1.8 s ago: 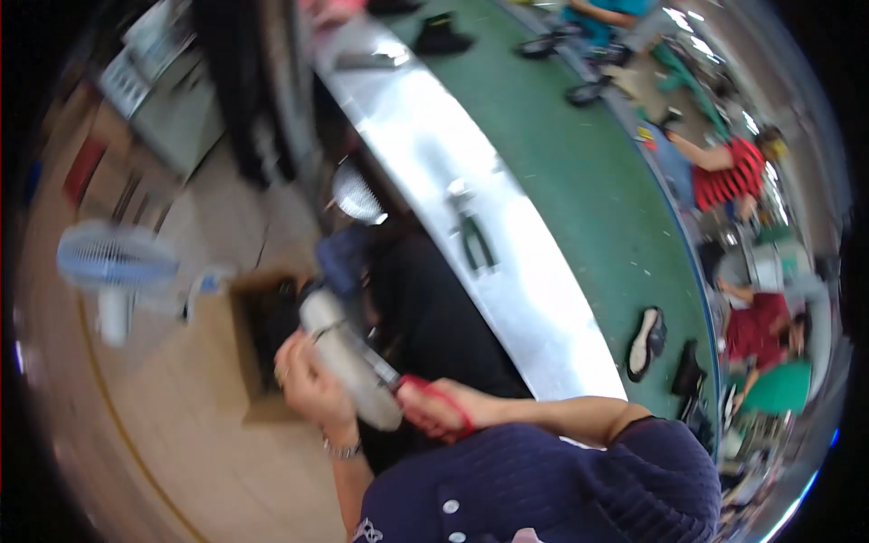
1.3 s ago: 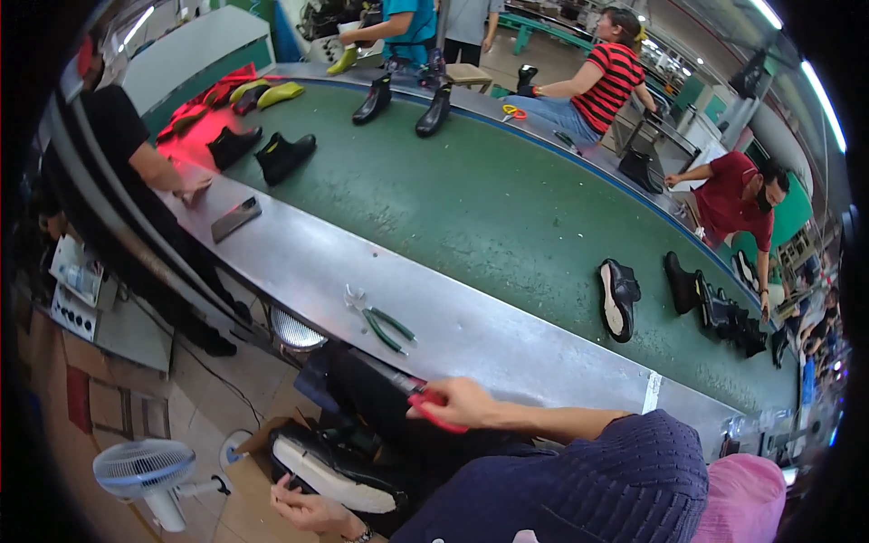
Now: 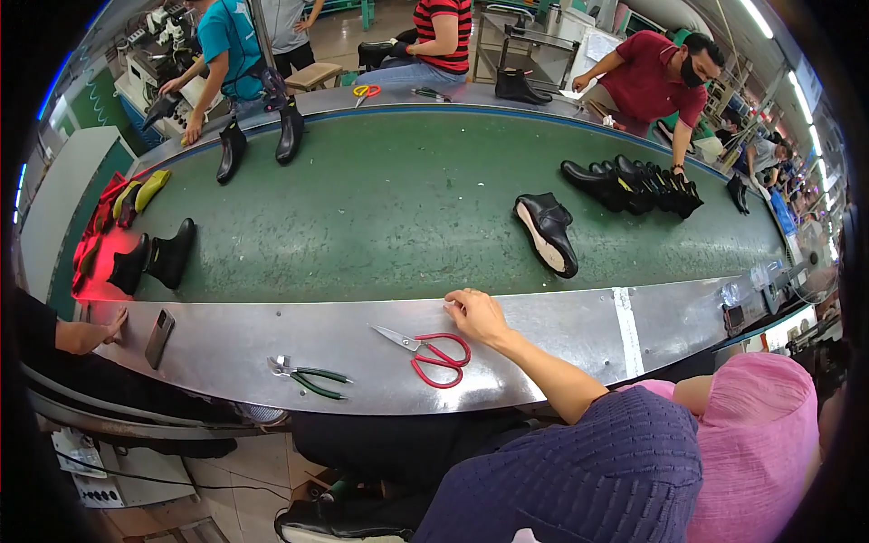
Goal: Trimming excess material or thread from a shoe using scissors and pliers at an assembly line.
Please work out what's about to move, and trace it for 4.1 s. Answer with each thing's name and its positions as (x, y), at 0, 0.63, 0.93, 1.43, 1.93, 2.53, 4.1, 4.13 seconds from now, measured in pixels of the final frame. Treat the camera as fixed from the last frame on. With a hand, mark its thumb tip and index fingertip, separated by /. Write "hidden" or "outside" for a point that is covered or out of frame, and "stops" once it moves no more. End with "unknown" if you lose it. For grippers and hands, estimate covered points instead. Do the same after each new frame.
black shoe with white insole: (339, 523) (340, 528) (326, 495) (279, 467) (280, 465) (294, 467) stops
green-handled pliers: (304, 376) (304, 376) (304, 376) (296, 375) (289, 437) (291, 460) (270, 467) (271, 466)
left hand: outside (294, 541)/(271, 525) (302, 494)/(284, 481) (258, 458)/(251, 455) (251, 455)/(260, 464) (323, 469)/(273, 468) (309, 469)/(279, 466) (309, 469)/(279, 466)
right hand: (447, 309)/(450, 302) (391, 366)/(389, 351) (354, 401)/(337, 370) (316, 387)/(302, 355) (308, 433)/(278, 412) (322, 446)/(286, 435) (295, 449)/(257, 439) (296, 446)/(258, 439)

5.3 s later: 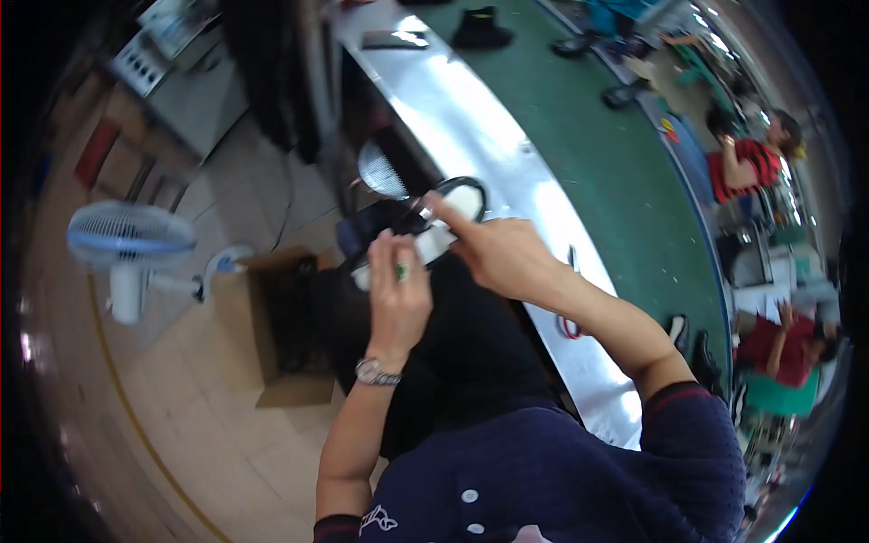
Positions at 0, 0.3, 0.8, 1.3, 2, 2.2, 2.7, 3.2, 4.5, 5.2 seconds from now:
black shoe with white insole: (424, 236) (415, 239) (419, 238) (388, 331) stops
green-handled pliers: (441, 224) (427, 233) (417, 251) (446, 294) (407, 354) (413, 357) (352, 300) (358, 321) (365, 361) (385, 372)
left hand: (414, 268)/(405, 240) (417, 271)/(398, 235) (393, 287)/(378, 242) (398, 348)/(344, 321) (385, 365)/(368, 340) (347, 336)/(366, 304) (375, 326)/(360, 298) (383, 333)/(362, 299) (387, 358)/(363, 330) (412, 385)/(384, 336)
right hand: (460, 248)/(436, 192) (449, 256)/(425, 205) (429, 265)/(411, 214) (460, 318)/(437, 276) (439, 362)/(384, 338) (447, 362)/(393, 339) (386, 301)/(327, 285) (397, 321)/(334, 305) (411, 336)/(338, 349) (435, 351)/(356, 364)

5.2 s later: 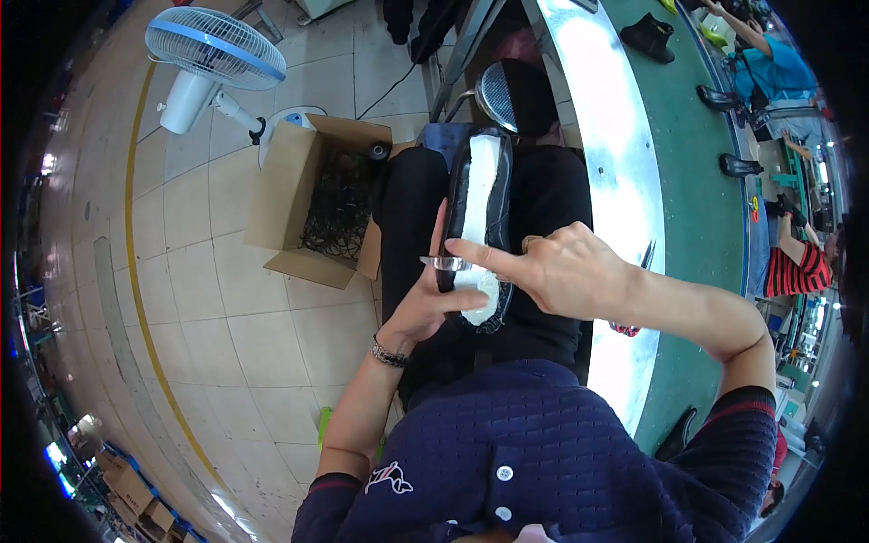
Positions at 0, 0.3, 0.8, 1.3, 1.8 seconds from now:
black shoe with white insole: (481, 231) (477, 230) (473, 227) (441, 232) (504, 209)
green-handled pliers: (472, 266) (466, 291) (470, 294) (503, 224) (609, 291)
left hand: (479, 296)/(469, 234) (477, 313)/(448, 232) (479, 322)/(452, 233) (418, 214)/(436, 206) (506, 298)/(479, 210)
right hand: (529, 269)/(450, 242) (519, 294)/(447, 268) (518, 304)/(451, 281) (513, 260)/(506, 201) (593, 302)/(592, 281)

